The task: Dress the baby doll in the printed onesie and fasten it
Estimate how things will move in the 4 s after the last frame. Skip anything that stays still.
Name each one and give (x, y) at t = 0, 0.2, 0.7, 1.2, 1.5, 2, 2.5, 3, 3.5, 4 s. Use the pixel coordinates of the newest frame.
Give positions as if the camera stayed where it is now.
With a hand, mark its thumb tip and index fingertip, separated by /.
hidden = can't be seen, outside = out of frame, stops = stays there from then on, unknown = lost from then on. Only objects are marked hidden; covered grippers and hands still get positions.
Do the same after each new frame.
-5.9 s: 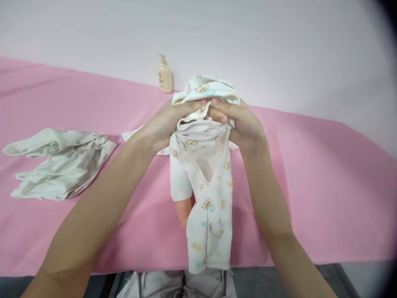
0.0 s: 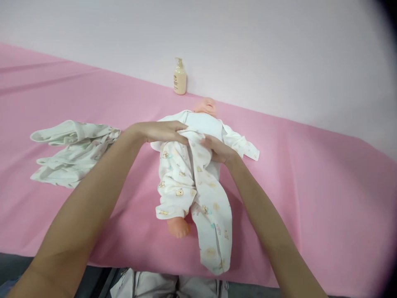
printed baby pants: (194, 184) (193, 181) (195, 180) (191, 178) (191, 175) (193, 173) (187, 175) (189, 177) (189, 177) (186, 176)
left hand: (189, 144)/(192, 141) (192, 141)/(195, 141) (199, 137)/(200, 135) (191, 149)/(195, 146) (193, 148)/(199, 143) (196, 161)/(195, 157) (189, 155)/(194, 156) (194, 152)/(197, 149) (193, 167)/(199, 157) (191, 174)/(201, 160)
right hand: (194, 142)/(190, 144) (195, 148)/(192, 149) (195, 144)/(191, 143) (192, 143)/(188, 139) (193, 155)/(187, 146) (193, 144)/(192, 145) (188, 153)/(189, 147) (191, 162)/(187, 152) (194, 152)/(189, 147) (196, 160)/(191, 152)

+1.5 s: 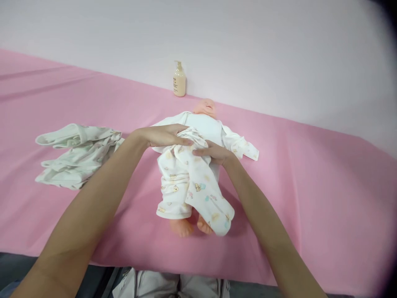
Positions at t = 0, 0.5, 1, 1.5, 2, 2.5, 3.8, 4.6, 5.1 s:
left hand: (192, 149)/(199, 144) (196, 161)/(195, 158) (188, 155)/(193, 157) (193, 153)/(197, 150) (193, 168)/(199, 158) (191, 175)/(200, 161) (192, 159)/(198, 149) (187, 174)/(197, 157) (190, 171)/(197, 159)
right hand: (192, 156)/(187, 148) (192, 145)/(191, 146) (188, 154)/(189, 148) (191, 163)/(186, 153) (193, 153)/(189, 148) (195, 161)/(191, 153) (198, 159)/(193, 148) (199, 166)/(191, 153) (201, 165)/(191, 155)

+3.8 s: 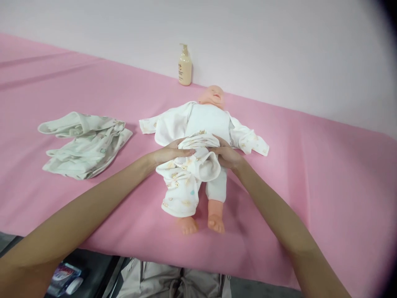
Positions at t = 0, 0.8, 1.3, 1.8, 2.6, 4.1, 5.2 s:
baby doll: (207, 135) (207, 135) (207, 135) (207, 135) (207, 135) (207, 135) (198, 138)
left hand: (198, 152)/(203, 142) (192, 168)/(202, 150) (195, 166)/(203, 152) (190, 164)/(202, 152) (198, 147)/(204, 148) (192, 176)/(205, 151) (197, 182)/(205, 166)
right hand: (203, 152)/(199, 141) (205, 160)/(196, 146) (207, 159)/(196, 148) unknown

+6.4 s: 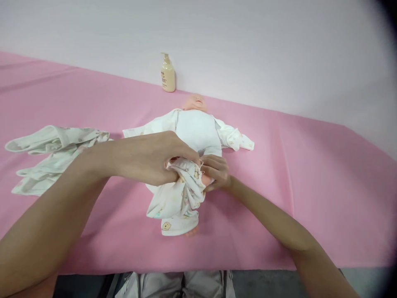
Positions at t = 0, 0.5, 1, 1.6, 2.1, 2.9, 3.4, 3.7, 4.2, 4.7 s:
printed baby pants: (181, 192) (184, 190) (189, 186) (198, 194) (205, 178) (207, 180) (209, 181) (207, 186) (205, 187) (204, 189)
left hand: (175, 171)/(183, 179) (184, 164)/(200, 162) (183, 174)/(193, 168) (202, 174)/(213, 173) (233, 222)/(227, 219) (216, 218)/(230, 228) (211, 208)/(209, 214) (212, 153)/(210, 151) (206, 144)/(206, 154) (190, 166)/(177, 160)
right hand: (194, 194)/(198, 177) (193, 196)/(201, 179) (201, 166)/(205, 173) (220, 168)/(212, 167) (229, 150)/(224, 148) (218, 145)/(220, 148) (217, 147)/(218, 148) (218, 138)/(218, 143) (213, 140)/(217, 144) (212, 156)/(223, 159)

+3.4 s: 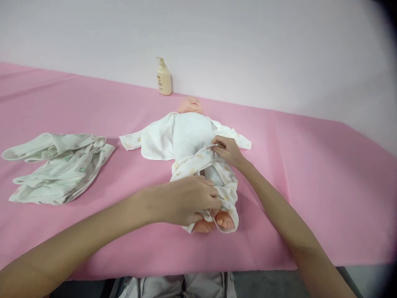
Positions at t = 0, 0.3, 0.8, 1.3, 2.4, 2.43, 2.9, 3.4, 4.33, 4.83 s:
baby doll: (195, 146) (195, 146) (195, 146) (195, 146) (194, 144) (195, 144) (196, 143) (195, 143) (193, 156) (194, 158)
printed baby pants: (205, 182) (204, 187) (201, 188) (199, 191) (198, 180) (199, 179) (201, 181) (196, 173) (193, 186) (195, 194)
left hand: (207, 210)/(205, 216) (208, 155)/(206, 152) (201, 145)/(201, 156) (186, 168)/(173, 163) (180, 142)/(182, 143) (180, 141)/(182, 142) (180, 131)/(189, 141) (178, 127)/(178, 132) (176, 130)/(176, 140) (172, 127)/(182, 143)
right hand: (213, 148)/(214, 150) (213, 139)/(214, 145) (208, 141)/(212, 146) (208, 158)/(220, 159) (217, 138)/(211, 140) (217, 137)/(211, 140) (219, 131)/(208, 135) (219, 133)/(220, 140) unknown

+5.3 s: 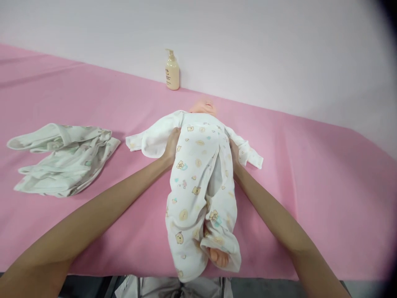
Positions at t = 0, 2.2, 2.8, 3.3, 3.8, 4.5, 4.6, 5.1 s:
printed long-sleeved baby top: (193, 127) (195, 128) (197, 129) (202, 130) (201, 137) stops
right hand: (222, 138)/(223, 144) (232, 131)/(234, 137) (235, 125)/(238, 128) (214, 116)/(217, 106) (208, 119)/(212, 123) (211, 113)/(210, 114) (215, 115)/(213, 111) (208, 112)/(210, 109)

